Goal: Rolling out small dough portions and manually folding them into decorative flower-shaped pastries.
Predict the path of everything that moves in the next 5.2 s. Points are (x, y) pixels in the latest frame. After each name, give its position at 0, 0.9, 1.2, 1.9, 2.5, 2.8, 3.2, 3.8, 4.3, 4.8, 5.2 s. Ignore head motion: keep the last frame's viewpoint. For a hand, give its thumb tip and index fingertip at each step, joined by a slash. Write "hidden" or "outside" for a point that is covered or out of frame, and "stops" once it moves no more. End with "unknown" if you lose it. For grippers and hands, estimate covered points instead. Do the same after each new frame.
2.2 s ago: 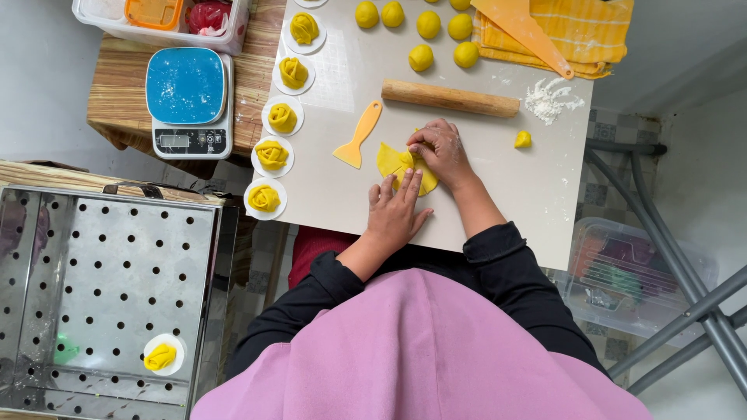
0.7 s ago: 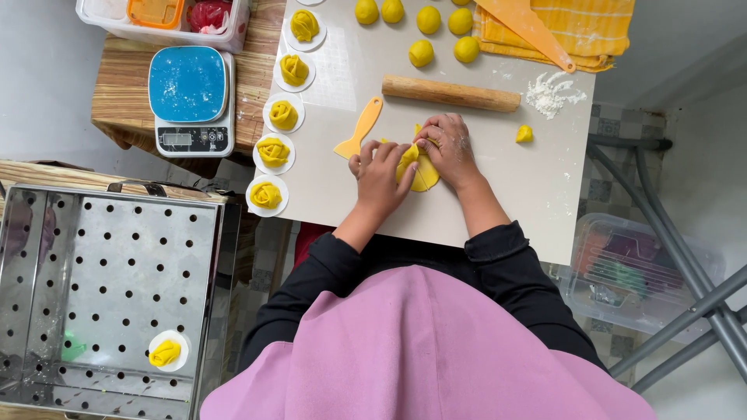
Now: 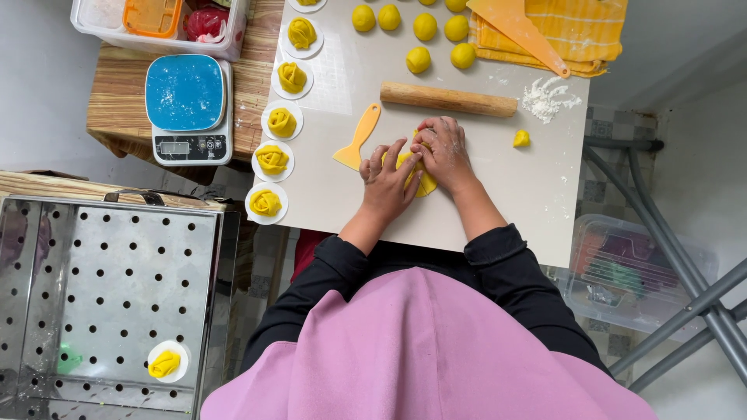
left hand: (418, 171)/(418, 157) (416, 171)/(414, 162) (416, 169)/(409, 151) (420, 169)/(409, 150) (426, 174)/(414, 152) (420, 172)/(409, 146) (397, 160)/(396, 144) (395, 160)/(396, 147) (397, 161)/(398, 150) (405, 168)/(405, 154) (417, 176)/(418, 160)
right hand: (411, 145)/(418, 149) (410, 145)/(418, 136) (414, 139)/(420, 135) (430, 125)/(437, 123) (432, 126)/(436, 125) (438, 134)/(443, 133) (446, 158)/(450, 147) (437, 164)/(444, 166) (421, 169)/(434, 162) (424, 165)/(430, 160) (425, 166)/(438, 144)

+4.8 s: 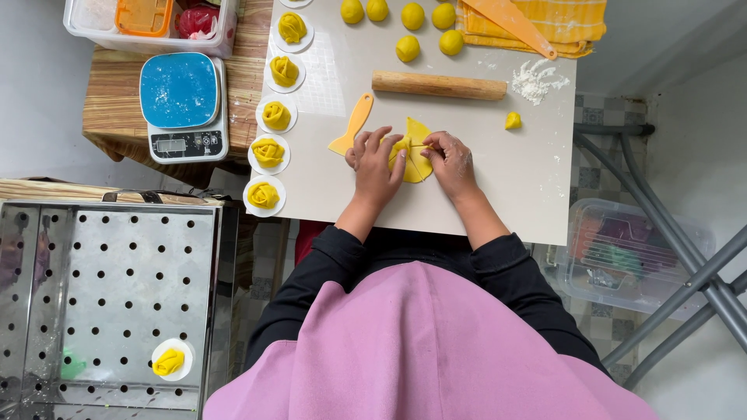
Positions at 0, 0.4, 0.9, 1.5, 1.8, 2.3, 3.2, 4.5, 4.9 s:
left hand: (402, 152)/(401, 139) (413, 159)/(413, 143) (432, 164)/(418, 146) (421, 163)/(417, 161) (416, 160)/(414, 159) (420, 159)/(416, 155) (413, 155)/(411, 156) (409, 154)/(407, 153) (400, 156)/(400, 152)
right hand: (420, 149)/(425, 143) (421, 149)/(433, 126) (428, 137)/(431, 131) (435, 135)/(429, 133) (433, 149)/(423, 142) (424, 152)/(423, 153) (416, 157)/(417, 157) stops

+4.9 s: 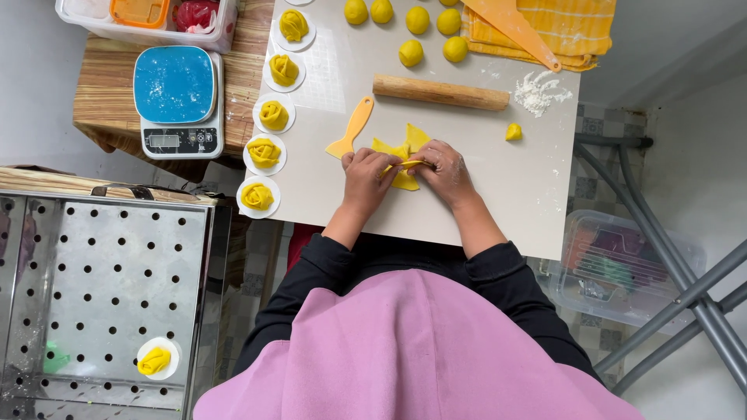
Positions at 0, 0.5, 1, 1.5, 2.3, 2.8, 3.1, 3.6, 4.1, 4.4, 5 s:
left hand: (397, 163)/(397, 160) (391, 161)/(394, 160) (389, 159)/(391, 159) (386, 159)/(390, 159) (387, 171)/(392, 159) (392, 172)/(398, 156) (393, 171)/(397, 156) (394, 170)/(396, 154) (389, 168)/(392, 150) (387, 168)/(390, 150) (391, 136)/(398, 123)
right hand: (408, 165)/(409, 162) (416, 157)/(416, 155) (418, 151)/(418, 150) (418, 154)/(417, 154) (419, 148)/(417, 146) (420, 153)/(416, 148) (419, 156)/(417, 152) (428, 163)/(416, 156) (437, 155)/(422, 151) (419, 159)/(410, 135) (412, 159)/(405, 133)

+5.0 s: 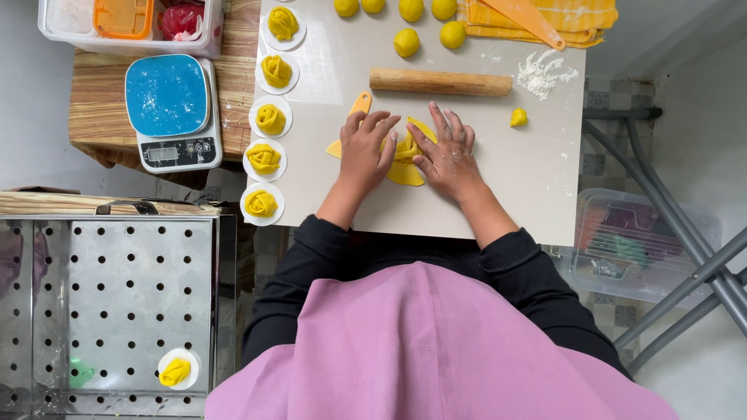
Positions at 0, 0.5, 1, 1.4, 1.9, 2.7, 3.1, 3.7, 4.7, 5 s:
left hand: (391, 133)/(398, 118) (396, 134)/(403, 122) (414, 155)/(420, 126) (413, 143)/(418, 126) (417, 148)/(417, 124) (421, 159)/(417, 120) (420, 158)/(414, 116) (425, 164)/(410, 116) (423, 160)/(407, 115) (420, 153)/(406, 113)
right hand: (415, 155)/(405, 128) (413, 161)/(407, 124) (421, 148)/(422, 114) (414, 154)/(418, 121) (406, 162)/(416, 119) (404, 156)/(421, 122) (408, 154)/(424, 123) (410, 157)/(431, 128) (414, 157)/(438, 130) (416, 157)/(441, 131)

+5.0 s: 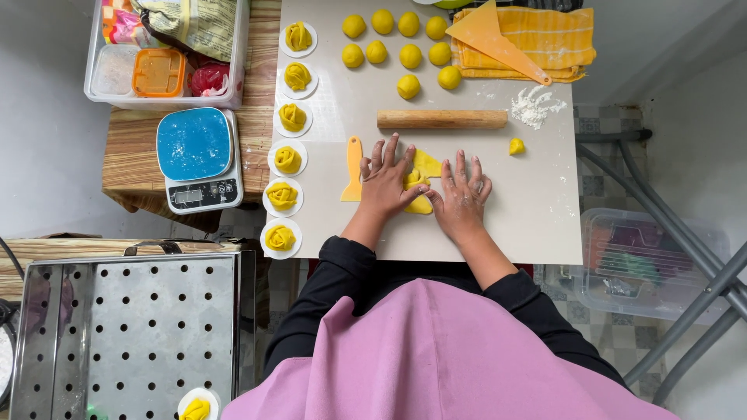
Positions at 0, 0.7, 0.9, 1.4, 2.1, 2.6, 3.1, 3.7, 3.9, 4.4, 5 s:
left hand: (429, 186)/(413, 150) (427, 184)/(411, 150) (427, 183)/(411, 150) (424, 178)/(410, 150) (420, 173)/(408, 149) (417, 173)/(407, 149) (406, 159)/(412, 145) (414, 163)/(415, 159) (415, 161)/(415, 158) (408, 165)/(409, 162) (403, 173)/(404, 172)
right hand: (425, 189)/(446, 164) (428, 188)/(446, 163) (433, 182)/(450, 160) (433, 159)/(436, 147) (423, 154)/(425, 154) (420, 156)/(425, 156) (417, 156)/(422, 158) (418, 159)/(424, 149) (422, 167)/(428, 166) (423, 174)/(420, 164) (425, 179)/(424, 165)

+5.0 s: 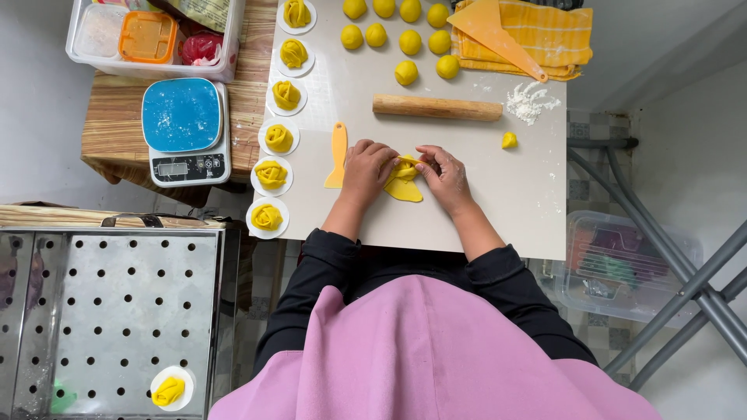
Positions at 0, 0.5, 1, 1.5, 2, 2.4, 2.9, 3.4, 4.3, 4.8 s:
right hand: (417, 164)/(417, 149) (417, 162)/(418, 147) (419, 158)/(423, 148) (423, 156)/(422, 149) (427, 156)/(426, 149) (426, 156)/(424, 146) (427, 157)/(427, 143) (430, 154)/(430, 141) stops

